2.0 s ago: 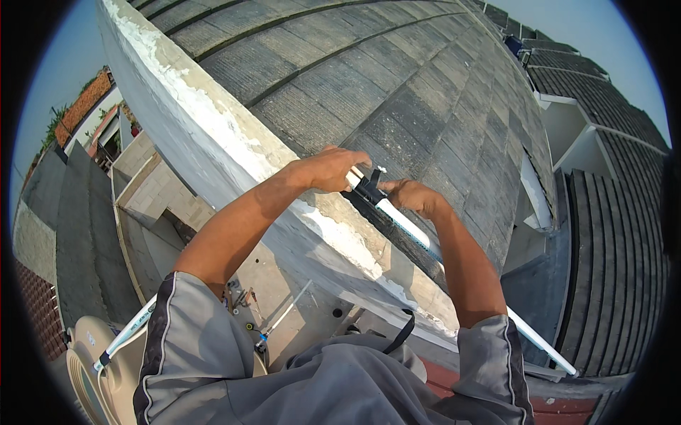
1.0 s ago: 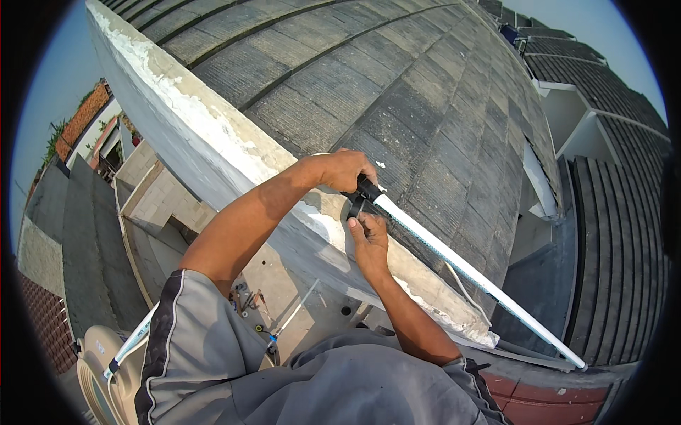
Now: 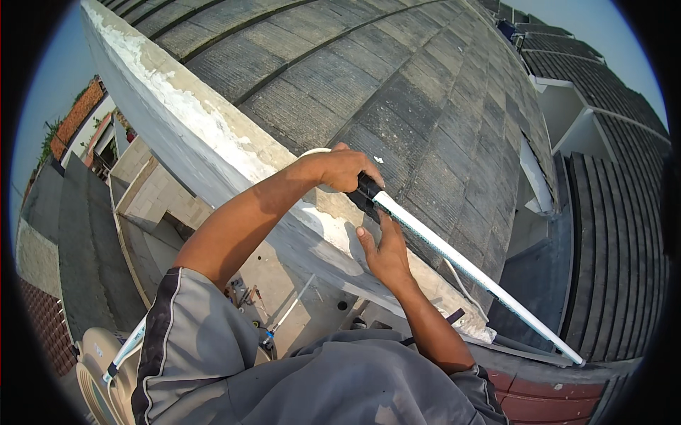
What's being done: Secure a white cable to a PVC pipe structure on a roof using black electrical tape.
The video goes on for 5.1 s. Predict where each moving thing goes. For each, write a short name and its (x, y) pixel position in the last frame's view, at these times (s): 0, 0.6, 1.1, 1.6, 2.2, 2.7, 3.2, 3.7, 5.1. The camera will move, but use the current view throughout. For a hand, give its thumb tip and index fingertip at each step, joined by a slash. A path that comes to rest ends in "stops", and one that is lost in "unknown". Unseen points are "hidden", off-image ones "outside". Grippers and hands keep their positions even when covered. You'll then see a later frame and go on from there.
black electrical tape roll: (371, 210) (366, 198) (388, 192) (365, 208) (370, 205) (361, 215) (357, 267) (449, 351) (402, 395)
left hand: (348, 187)/(377, 188) (344, 195)/(366, 184) (350, 197)/(371, 191) (346, 192)/(368, 191) (349, 195)/(369, 189) (360, 199)/(369, 189) (360, 203)/(375, 187) (371, 228)/(382, 201) (380, 280)/(407, 244)
right hand: (358, 226)/(373, 220) (356, 222)/(358, 197) (388, 207)/(378, 201) (347, 209)/(367, 201) (362, 198)/(366, 197) (360, 211)/(352, 215) (339, 275)/(343, 262) (435, 346)/(446, 342) (397, 389)/(400, 393)

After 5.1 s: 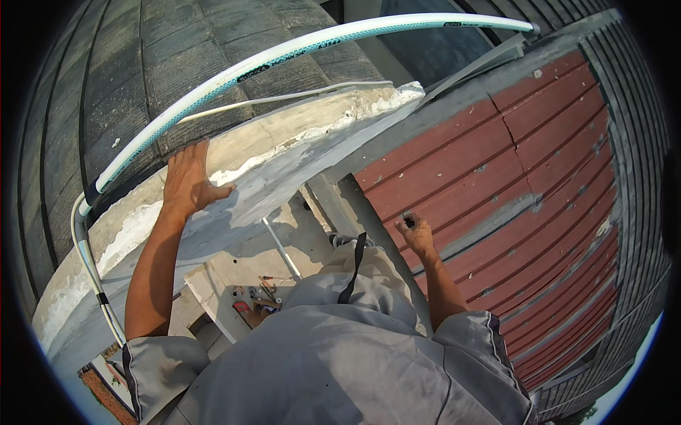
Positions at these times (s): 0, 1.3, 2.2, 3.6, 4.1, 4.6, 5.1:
black electrical tape roll: (409, 221) (448, 265) (441, 219) hidden (436, 13) (436, 37) hidden
white cable: (261, 101) (261, 101) (261, 101) (324, 57) outside outside outside
left hand: (226, 191)/(203, 142) (224, 190)/(207, 136) (229, 192)/(211, 139) (234, 203)/(217, 154) (358, 1)/outside (433, 4)/(427, 13) (475, 22)/(466, 27)
right hand: (397, 223)/(406, 220) (435, 261)/(443, 259) (429, 214)/(436, 208) (373, 73)/(376, 70) (421, 9)/(427, 10) (429, 34)/(433, 34) (495, 23)/(492, 24)

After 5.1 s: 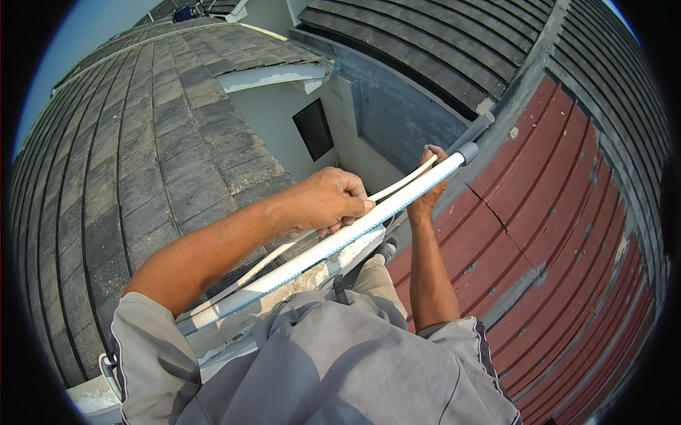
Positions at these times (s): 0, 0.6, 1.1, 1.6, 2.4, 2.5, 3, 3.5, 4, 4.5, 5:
black electrical tape roll: hidden hidden (459, 189) hidden hidden hidden (467, 181) (460, 197) (451, 214) (444, 203) (451, 195)
white cable: (367, 200) (396, 196) (418, 178) (394, 165) (442, 144) (466, 142) (471, 182) (456, 182) (455, 175) (429, 198) (427, 222)
left hand: (370, 203)/(362, 213) (419, 176)/(423, 179) (418, 176)/(425, 168) (409, 168)/(413, 167) (432, 148)/(429, 149) (452, 147)/(445, 147) (471, 156)/(459, 162) (446, 154)/(445, 170) (445, 157)/(445, 168) (453, 162)/(444, 158) (452, 181)/(454, 175)
right hand: (424, 150)/(424, 148) (411, 167)/(433, 155) (449, 173)/(447, 168) (423, 182)/(421, 182) (467, 135)/(467, 148) (478, 139)/(476, 148) (464, 152)/(458, 157) (457, 153)/(453, 158) (440, 211)/(455, 194) (448, 202)/(460, 192) (447, 200)/(457, 195)

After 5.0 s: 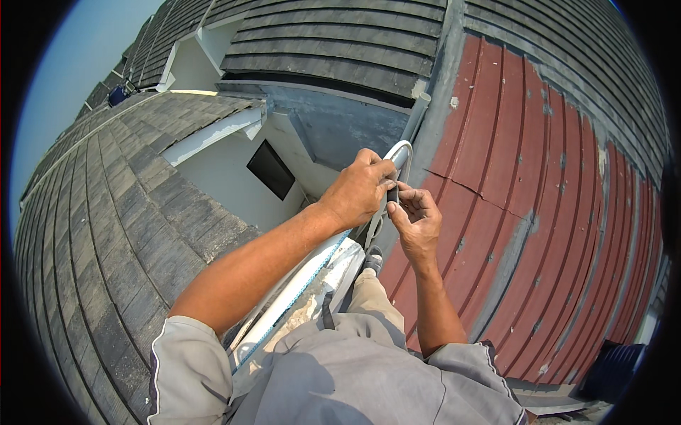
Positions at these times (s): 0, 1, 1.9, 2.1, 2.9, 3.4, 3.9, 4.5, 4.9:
black electrical tape roll: (393, 198) (395, 198) (401, 199) (403, 209) (403, 203) (382, 188) (361, 173) stops
white cable: (301, 266) (382, 156) (382, 157) (383, 156) (380, 159) (372, 169) (377, 164) (379, 161) (325, 236)
left hand: (387, 184)/(388, 177) (381, 190)/(383, 178) (378, 197)/(383, 181) (379, 196)/(382, 182) (373, 193)/(370, 161) (377, 191)/(365, 161) (377, 194)/(344, 143) (377, 179)/(360, 153) (358, 174)/(355, 161)
right hand: (390, 204)/(400, 194) (385, 205)/(397, 194) (394, 210)/(404, 204) (410, 221)/(411, 217) (406, 205)/(401, 207) (370, 184)/(362, 179) (375, 188)/(362, 179) (365, 191)/(358, 176) (366, 187)/(358, 178)

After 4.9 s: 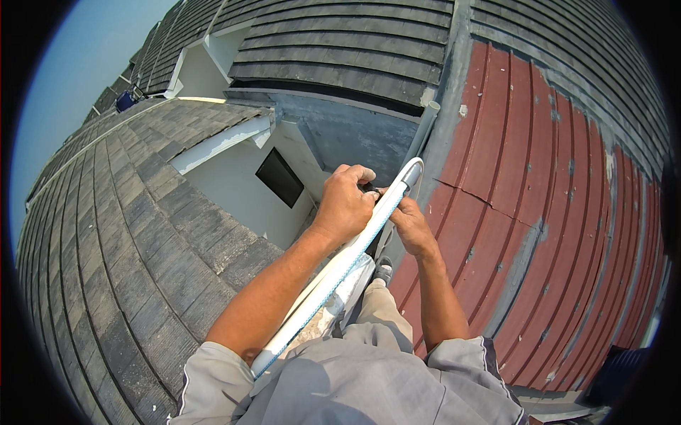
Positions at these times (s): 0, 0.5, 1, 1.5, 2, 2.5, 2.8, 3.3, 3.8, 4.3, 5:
black electrical tape roll: (371, 191) (376, 194) (377, 194) (373, 186) (368, 185) (381, 202) (387, 209) (398, 220) (417, 219) (412, 186) (370, 195)
white cable: (340, 255) (340, 255) (340, 255) (340, 255) (340, 255) (340, 255) (340, 255) (340, 255) (325, 276) (407, 160) (396, 174)
left hand: (371, 191)/(369, 178) (372, 196)/(368, 189) (370, 192)/(368, 186) (366, 192)/(361, 188) (355, 185)/(349, 183) (362, 177)/(363, 183) (363, 176)/(364, 181) (370, 175)/(373, 180) (392, 211)/(393, 200) (359, 247)/(376, 220) (359, 243)/(376, 217)
right hand: (379, 203)/(371, 194) (379, 204)/(371, 196) (381, 202)/(375, 195) (372, 200)/(373, 192) (365, 199)/(373, 187) (388, 207)/(379, 193) (401, 213)/(382, 201) (407, 231)/(397, 225) (421, 225)/(415, 221) (410, 184)/(421, 176) (359, 199)/(364, 189)

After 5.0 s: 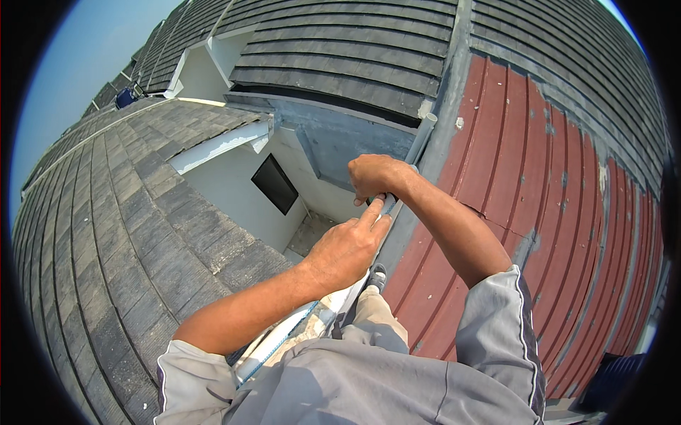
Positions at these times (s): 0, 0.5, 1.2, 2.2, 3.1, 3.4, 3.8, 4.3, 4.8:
black electrical tape roll: (372, 199) (376, 192) (381, 176) (432, 218) (388, 183) (398, 205) (430, 223) (372, 184) (382, 213)
white cable: (398, 178) (391, 187) (397, 180) (397, 181) (314, 281) (317, 267) (319, 272) (371, 207) (374, 196)
left hand: (363, 242)/(379, 218) (371, 250)/(383, 216) (377, 235)/(388, 196) (388, 216)/(385, 179) (382, 209)/(361, 150) (381, 208)/(382, 179) (396, 221)/(384, 205) (378, 230)/(357, 189) (369, 225)/(371, 178)
right hand: (362, 201)/(366, 193) (378, 156)/(394, 178) (391, 153)/(407, 157) (421, 224)/(421, 213) (377, 192)/(382, 180) (391, 208)/(395, 197) (429, 230)/(432, 218) (358, 174)/(368, 171) (363, 216)/(369, 202)

